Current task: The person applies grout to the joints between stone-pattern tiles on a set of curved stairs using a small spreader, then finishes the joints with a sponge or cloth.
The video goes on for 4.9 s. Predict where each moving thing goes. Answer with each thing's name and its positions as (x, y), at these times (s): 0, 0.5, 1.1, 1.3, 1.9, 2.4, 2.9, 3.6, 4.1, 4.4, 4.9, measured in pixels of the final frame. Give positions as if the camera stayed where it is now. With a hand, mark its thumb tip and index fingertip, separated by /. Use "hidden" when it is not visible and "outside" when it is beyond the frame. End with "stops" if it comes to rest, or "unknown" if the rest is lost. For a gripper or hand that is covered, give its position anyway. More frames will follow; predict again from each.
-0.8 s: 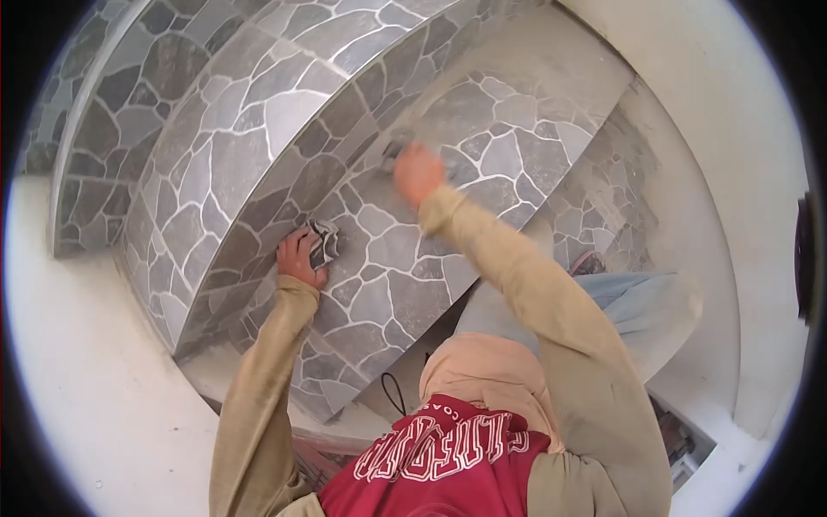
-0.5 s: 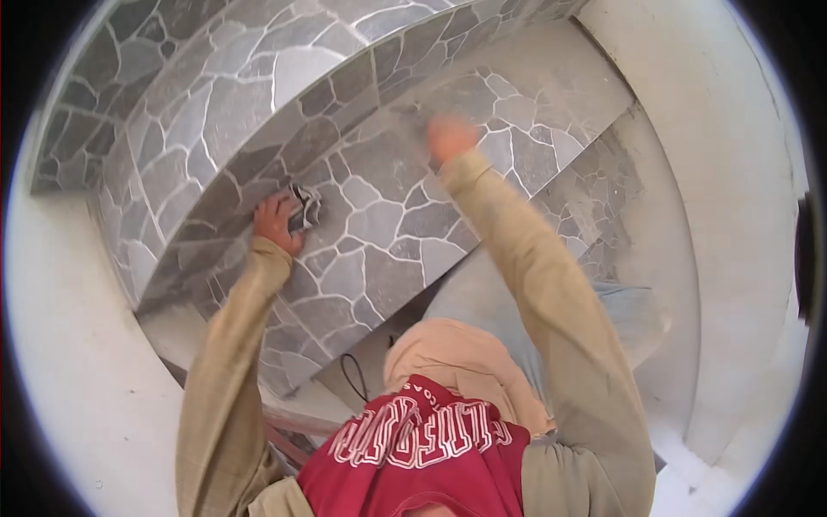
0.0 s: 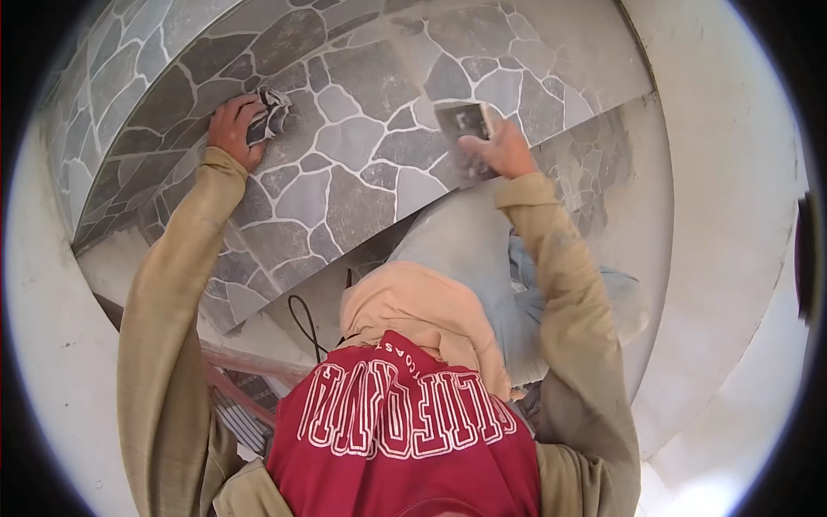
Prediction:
flat dark rectangular grout spreader: (465, 136) (456, 135) (450, 140) (451, 138) (443, 144) (497, 133) (468, 137) (460, 110) (434, 85) (439, 78) (457, 87)
crumpled black-and-white cloth: (269, 115) (268, 116) (267, 116) (269, 116) (269, 116) (268, 116) (270, 115) (289, 99) stops
left hand: (258, 136)/(263, 106) (256, 136)/(261, 106) (257, 134)/(260, 107) (257, 134)/(260, 107) (256, 135)/(262, 107) (258, 132)/(264, 104) (258, 131)/(264, 104) (278, 116)/(280, 90) (275, 117)/(286, 90) stops
right hand: (469, 138)/(487, 135) (462, 137)/(474, 136) (457, 137)/(460, 125) (459, 134)/(467, 126) (453, 144)/(462, 134) (486, 149)/(490, 141) (472, 148)/(484, 132) (458, 118)/(466, 108) (438, 84)/(456, 81) (439, 80)/(454, 74) (445, 92)/(458, 86)

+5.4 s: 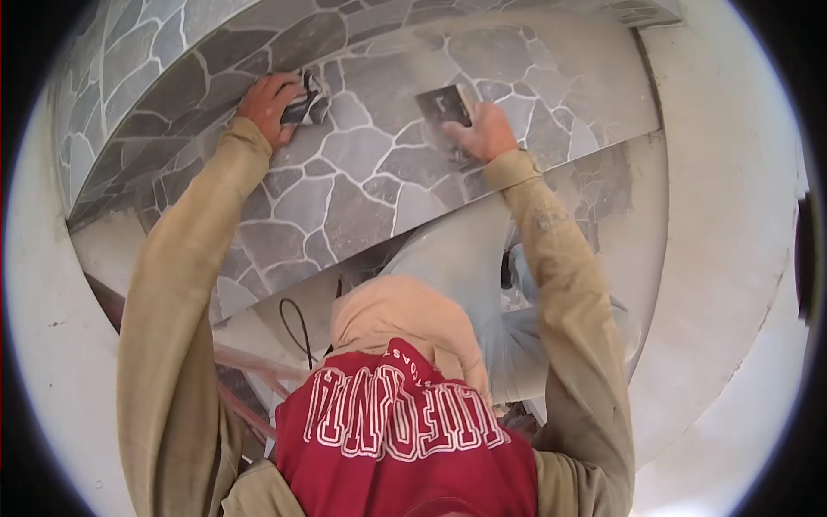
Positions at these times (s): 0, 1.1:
flat dark rectangular grout spreader: (448, 121) (477, 76)
right hand: (457, 127)/(472, 121) (462, 77)/(488, 74)

